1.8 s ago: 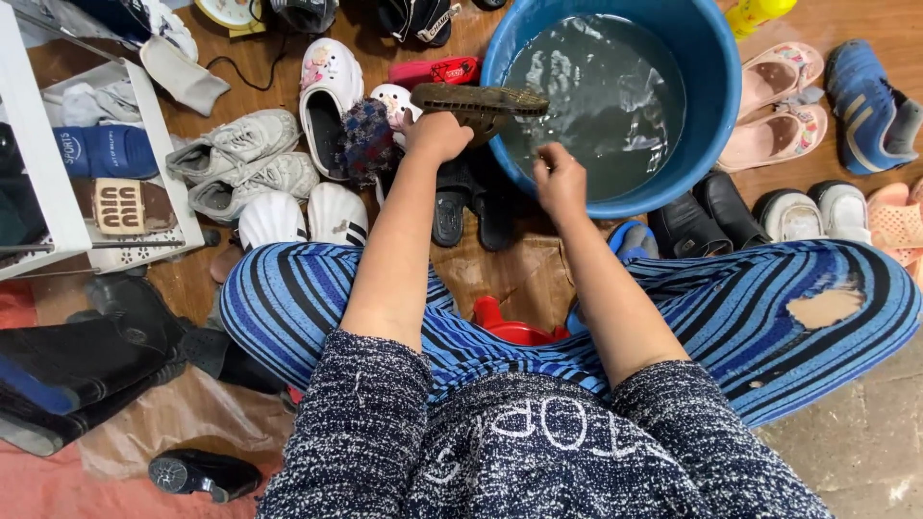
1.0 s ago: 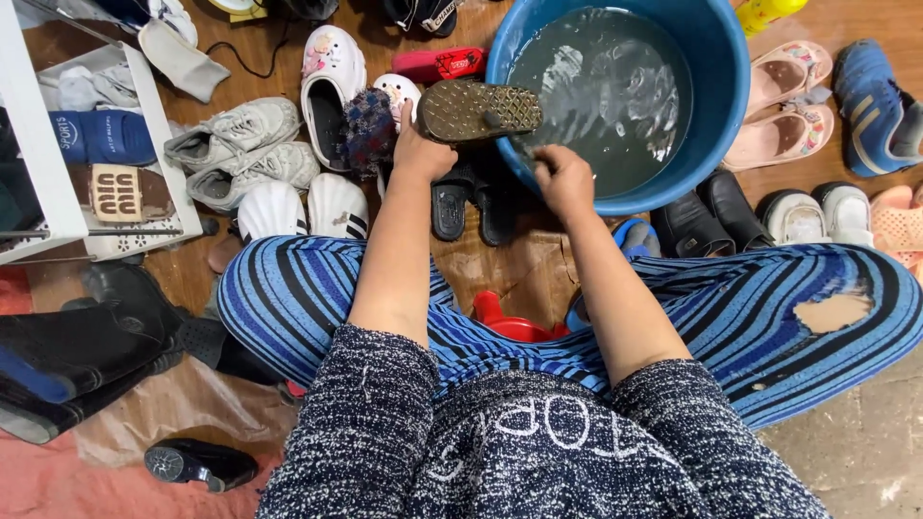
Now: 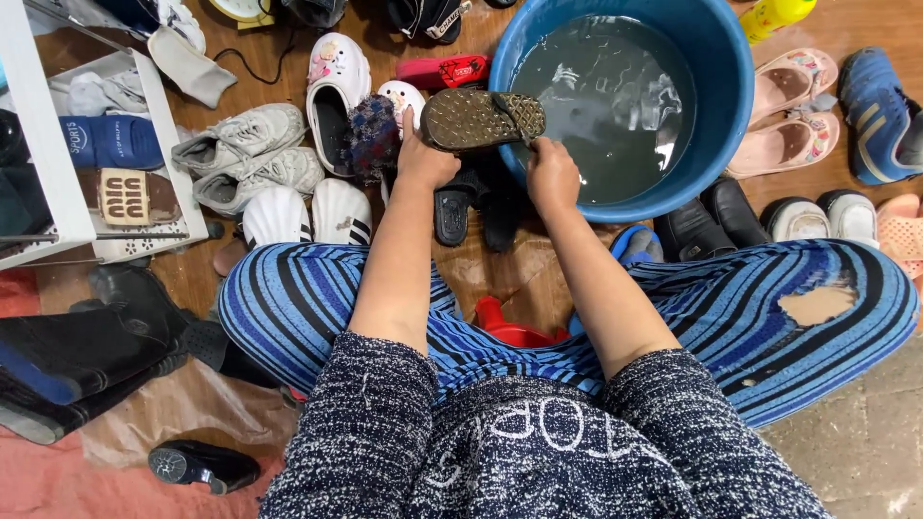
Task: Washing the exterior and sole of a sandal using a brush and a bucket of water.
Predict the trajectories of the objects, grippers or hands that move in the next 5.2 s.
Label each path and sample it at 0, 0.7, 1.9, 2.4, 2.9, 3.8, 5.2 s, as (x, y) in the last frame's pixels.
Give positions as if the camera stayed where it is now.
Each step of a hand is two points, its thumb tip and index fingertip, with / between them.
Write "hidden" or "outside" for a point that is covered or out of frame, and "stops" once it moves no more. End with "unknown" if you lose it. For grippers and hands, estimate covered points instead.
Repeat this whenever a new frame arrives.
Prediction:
small dark scrub brush: (516, 123) (567, 125) (540, 118) (522, 126) (520, 123) hidden hidden
left hand: (458, 159)/(453, 123) (457, 154)/(455, 117) (455, 158)/(455, 112) (454, 158)/(455, 112) (455, 161)/(455, 114) (459, 125)/(404, 95) (468, 158)/(431, 109)
right hand: (535, 155)/(533, 148) (583, 152)/(582, 145) (562, 149)/(561, 141) (549, 150)/(537, 135) (553, 142)/(539, 130) (828, 157)/(837, 128) unknown

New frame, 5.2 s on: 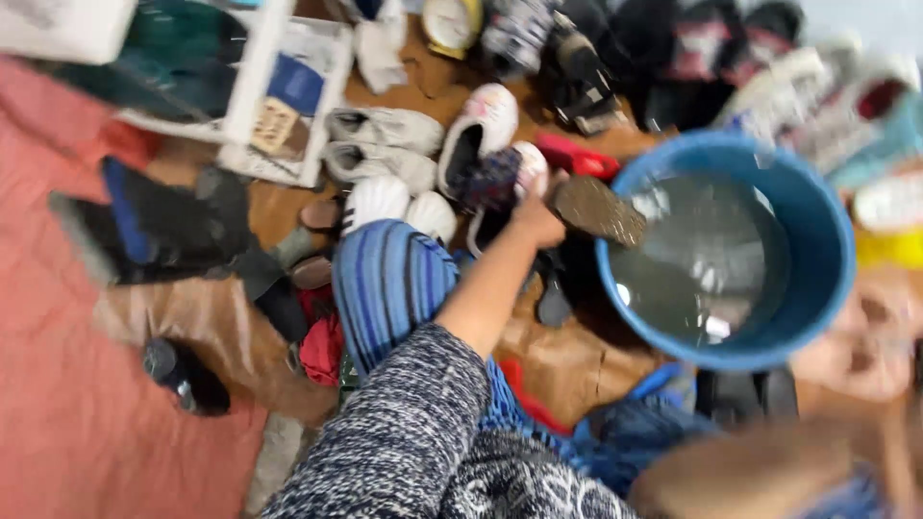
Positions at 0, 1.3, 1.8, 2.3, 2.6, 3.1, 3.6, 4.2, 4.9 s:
small dark scrub brush: hidden (645, 226) (635, 226) (622, 226) (634, 235) (623, 233) (615, 248) (636, 246) (639, 242)
left hand: (567, 224)/(562, 170) (567, 212)/(595, 181) (562, 213)/(587, 182) (562, 211)/(587, 184) (565, 207)/(589, 182) (562, 209)/(587, 179) (562, 216)/(589, 181) (580, 223)/(588, 191) (589, 221)/(579, 186)

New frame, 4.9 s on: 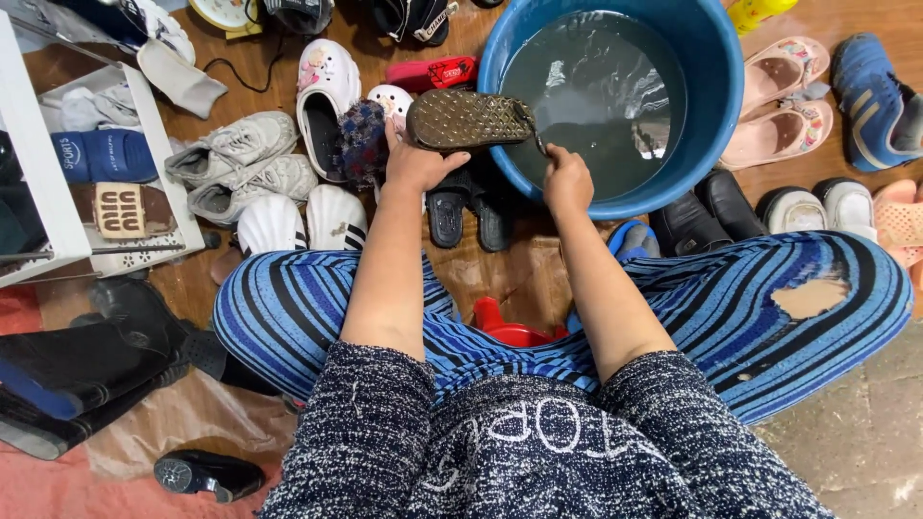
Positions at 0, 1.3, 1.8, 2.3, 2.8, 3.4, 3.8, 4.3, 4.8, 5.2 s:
olive-brown rubber sandal: (469, 120) (471, 122) (471, 124) (474, 123) (478, 118) (481, 115) (478, 111) (482, 111) (492, 116) (481, 113)
small dark scrub brush: (534, 133) (548, 127) (541, 135) (584, 153) (521, 139) (503, 136) (502, 137) (519, 135) (525, 137) (517, 142)
left hand: (472, 150)/(444, 120) (472, 155)/(444, 120) (473, 154)/(444, 119) (477, 153)/(448, 115) (476, 149)/(463, 101) (481, 139)/(454, 153) (479, 141)/(454, 143) (473, 140)/(462, 130) (471, 142)/(482, 109) (472, 134)/(476, 101)
right hand: (553, 163)/(548, 149) (561, 161)/(559, 146) (558, 164)/(554, 151) (600, 172)/(596, 166) (537, 172)/(533, 154) (526, 174)/(521, 157) (524, 176)/(520, 159) (536, 175)/(530, 158) stops

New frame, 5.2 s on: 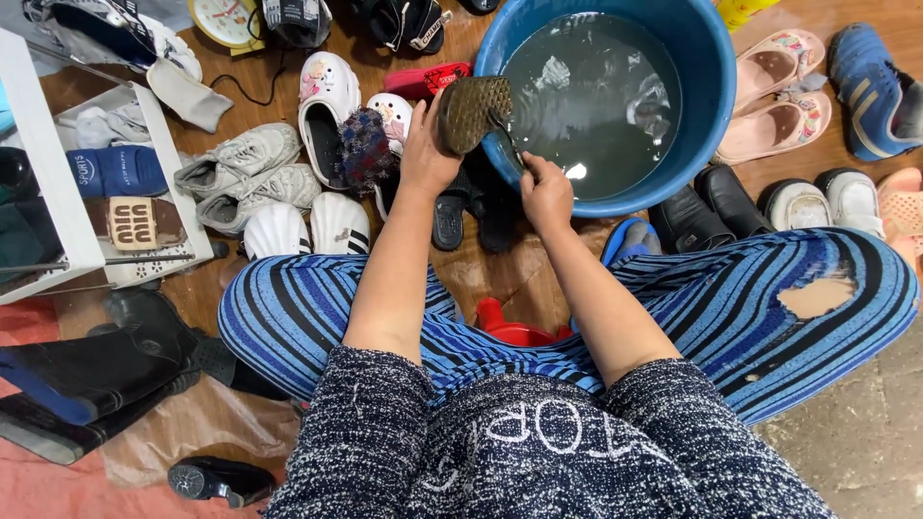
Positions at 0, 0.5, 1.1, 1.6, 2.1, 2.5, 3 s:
left hand: (464, 134)/(466, 100) (465, 142)/(454, 106) stops

